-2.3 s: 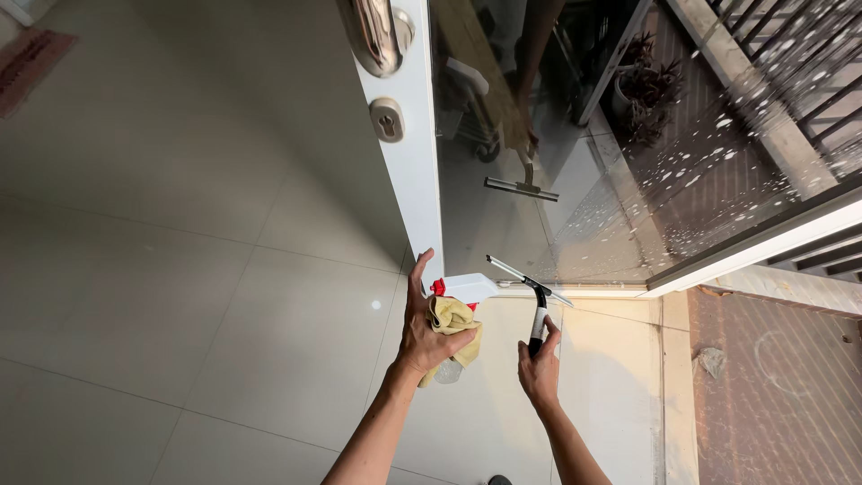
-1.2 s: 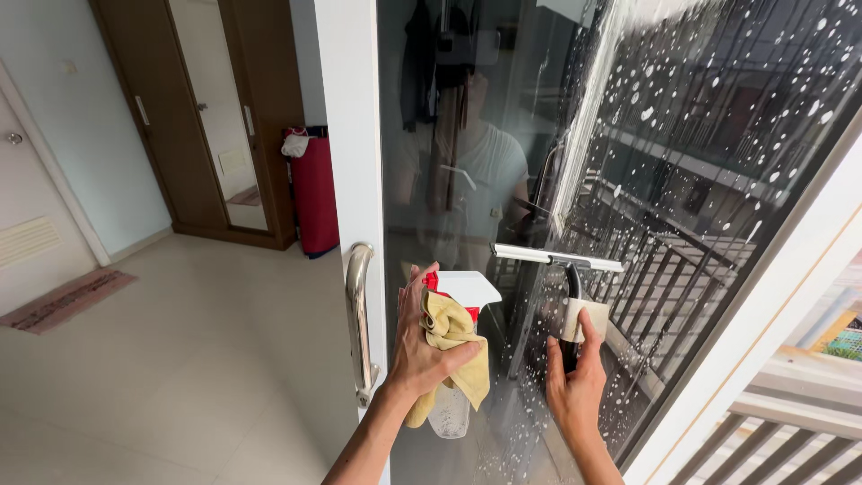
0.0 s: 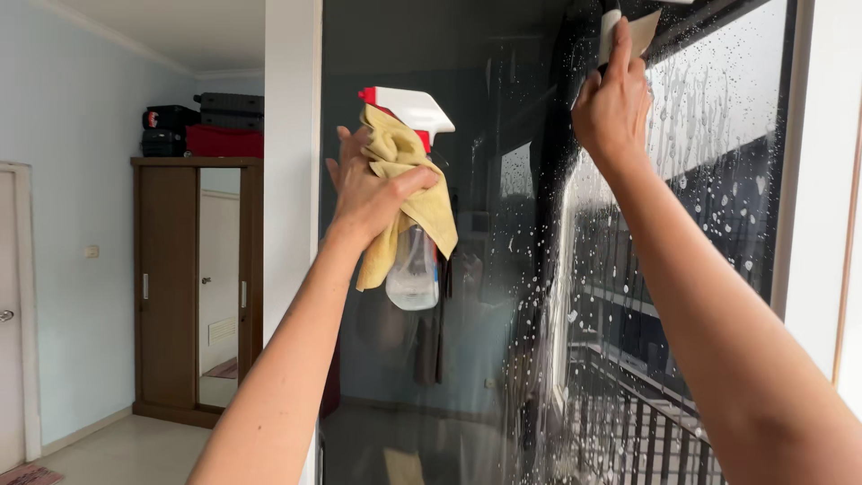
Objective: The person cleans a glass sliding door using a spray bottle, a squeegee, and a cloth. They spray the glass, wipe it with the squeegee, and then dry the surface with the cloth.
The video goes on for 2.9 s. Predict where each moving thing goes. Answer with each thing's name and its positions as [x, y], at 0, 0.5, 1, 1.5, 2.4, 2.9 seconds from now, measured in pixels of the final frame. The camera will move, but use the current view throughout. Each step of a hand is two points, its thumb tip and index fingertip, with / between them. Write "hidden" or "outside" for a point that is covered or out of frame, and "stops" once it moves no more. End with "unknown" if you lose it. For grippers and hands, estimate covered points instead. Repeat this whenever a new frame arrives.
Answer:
squeegee with black handle: [610, 16] [611, 1] hidden hidden hidden [571, 83]
spray bottle with yellow cloth: [407, 195] [327, 170] [329, 178] [339, 175] stops
left hand: [433, 177]/[388, 129] [351, 151]/[318, 128] [346, 158]/[315, 135] [361, 159]/[336, 152] [350, 154]/[326, 147] [352, 157]/[329, 153]
right hand: [596, 77]/[632, 18] [603, 28]/outside [604, 23]/[612, 7] [608, 16]/[605, 8] [595, 58]/[593, 43] [564, 152]/[586, 98]

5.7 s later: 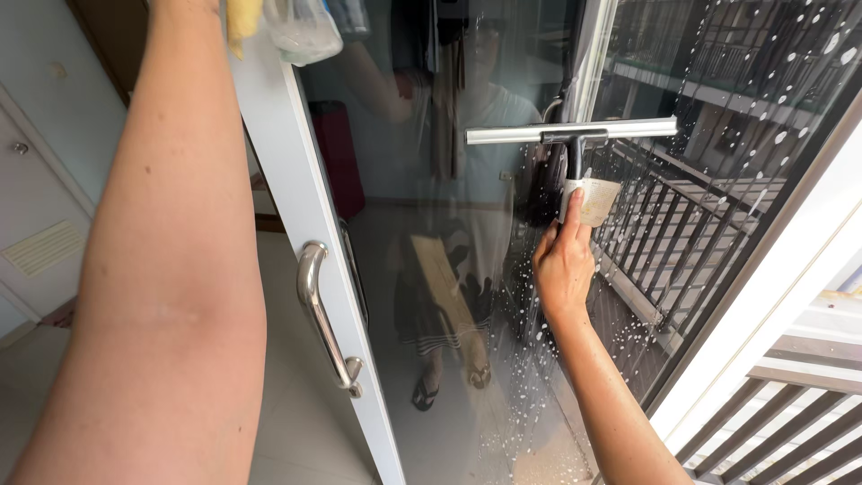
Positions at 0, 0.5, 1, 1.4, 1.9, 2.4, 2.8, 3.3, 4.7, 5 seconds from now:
squeegee with black handle: [575, 158] [573, 188] [569, 223] [562, 246] [558, 272] [546, 297] [543, 309] [546, 323] [547, 337] [546, 337]
spray bottle with yellow cloth: [285, 24] [427, 254] [446, 358] [441, 399] [450, 423] [446, 454] [449, 471] outside outside outside
left hand: [350, 14]/outside [459, 251]/[368, 148] [469, 353]/[393, 267] [466, 396]/[391, 316] [475, 428]/[442, 363] [473, 459]/[454, 418] [475, 475]/[454, 429] outside/[451, 455] outside/[447, 470] outside/[446, 474]
right hand: [552, 230]/[584, 190] [549, 258]/[584, 221] [549, 292]/[580, 257] [545, 310]/[573, 279] [543, 336]/[570, 305] [533, 360]/[559, 330] [532, 371]/[554, 340] [534, 384]/[557, 356] [533, 389]/[555, 370] [533, 390]/[555, 369]

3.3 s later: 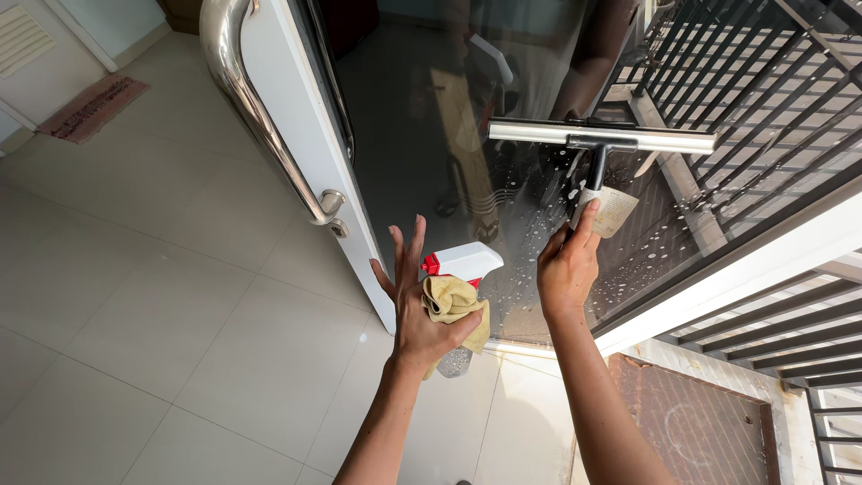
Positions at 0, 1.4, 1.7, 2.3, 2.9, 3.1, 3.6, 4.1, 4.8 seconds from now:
squeegee with black handle: [597, 166] [593, 182] [591, 184] [588, 185] [570, 203] [569, 203] [556, 223] [537, 258] [534, 264]
spray bottle with yellow cloth: [455, 307] [448, 306] [448, 307] [448, 303] [444, 308] [441, 310] [438, 315] [439, 322] [442, 333]
left hand: [479, 314]/[467, 278] [467, 315]/[459, 295] [466, 314]/[458, 298] [467, 311]/[457, 294] [462, 317]/[453, 294] [460, 319]/[450, 296] [455, 321]/[441, 289] [453, 329]/[434, 285] [455, 340]/[442, 303]
right hand: [564, 230]/[600, 202] [560, 237]/[593, 218] [559, 239]/[592, 218] [557, 236]/[587, 223] [543, 255]/[569, 239] [542, 256]/[568, 240] [534, 269]/[554, 257] [524, 284]/[535, 280] [522, 294]/[534, 285]

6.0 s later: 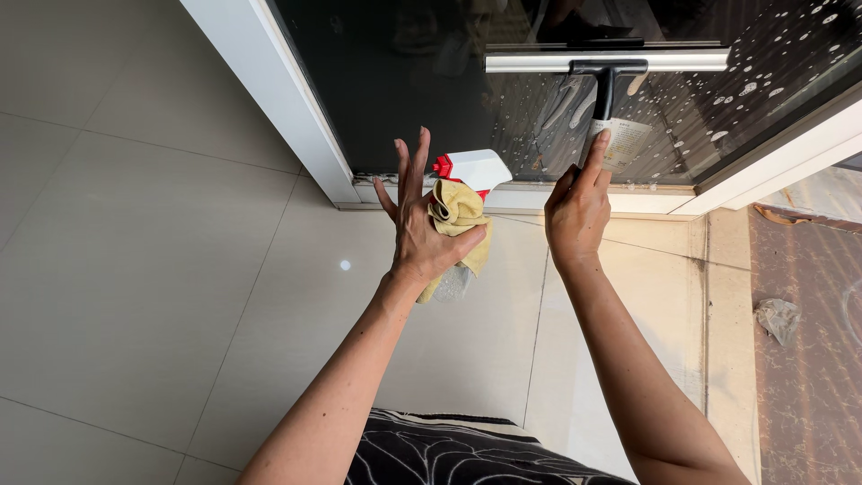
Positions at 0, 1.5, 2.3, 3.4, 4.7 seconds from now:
squeegee with black handle: [605, 94] [542, 173] [534, 184] [542, 195] [561, 197]
spray bottle with yellow cloth: [461, 220] [457, 237] [460, 242] [459, 239] [456, 235]
left hand: [486, 232]/[441, 151] [482, 246]/[462, 209] [482, 251]/[468, 220] [482, 247]/[463, 217] [482, 238]/[454, 197]
right hand: [572, 171]/[611, 134] [524, 230]/[549, 200] [518, 236]/[541, 205] [529, 245]/[549, 211] [546, 249]/[570, 215]

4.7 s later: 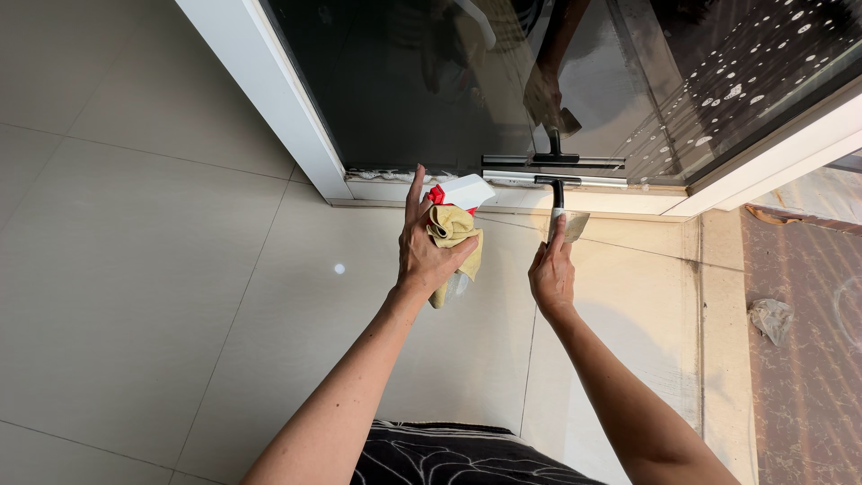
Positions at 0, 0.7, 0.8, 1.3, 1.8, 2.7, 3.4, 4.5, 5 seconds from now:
squeegee with black handle: [558, 197] [556, 191] [554, 194] [573, 198] [566, 185] outside hidden hidden hidden
spray bottle with yellow cloth: [454, 236] [463, 241] [461, 239] [457, 239] [439, 181] outside hidden hidden hidden
left hand: [479, 239]/[451, 198] [486, 247]/[466, 215] [485, 245]/[465, 211] [479, 243]/[460, 214] [471, 178]/[434, 164] outside unknown
right hand: [543, 248]/[566, 214] [544, 245]/[566, 210] [544, 246]/[565, 212] [555, 248]/[583, 218] [580, 254]/[580, 223] outside unknown

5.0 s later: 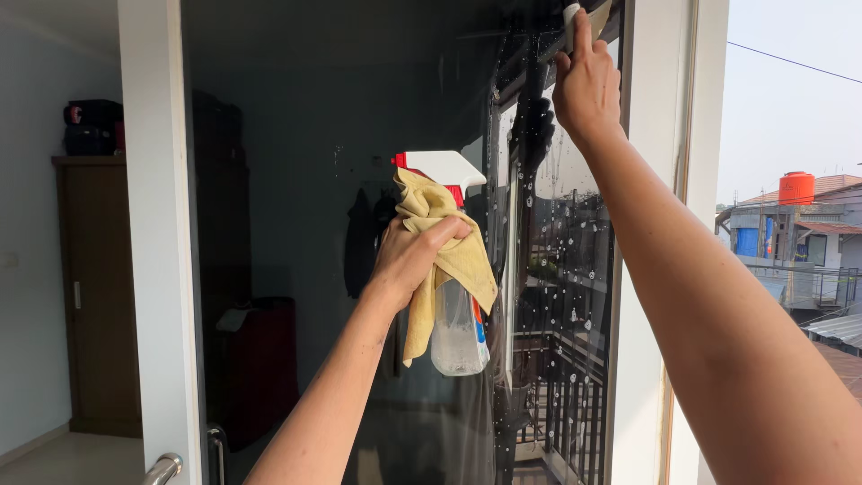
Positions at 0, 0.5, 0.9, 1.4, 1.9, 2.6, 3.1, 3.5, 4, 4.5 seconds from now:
squeegee with black handle: [575, 16] [555, 19] [563, 33] [573, 50] [553, 53] [559, 51] [564, 50] [565, 60] [567, 72] [570, 84]
spray bottle with yellow cloth: [444, 259] [454, 242] [456, 241] [456, 251] [458, 259] [456, 257] [454, 258] [457, 257] [458, 259] [460, 272]
left hand: [461, 226]/[461, 227] [473, 216]/[469, 210] [476, 217]/[468, 210] [477, 227]/[461, 216] [479, 235]/[457, 221] [478, 234]/[460, 224] [476, 238]/[456, 222] [480, 237]/[458, 219] [480, 235]/[451, 214] [481, 252]/[457, 228]
right hand: [564, 58]/[583, 7] [545, 47]/[562, 9] [547, 48]/[550, 31] [550, 86]/[567, 36] [547, 105]/[567, 56] [560, 50]/[555, 54] [546, 88]/[558, 38] [536, 60]/[537, 51] [550, 63]/[548, 66] [548, 110]/[559, 71]

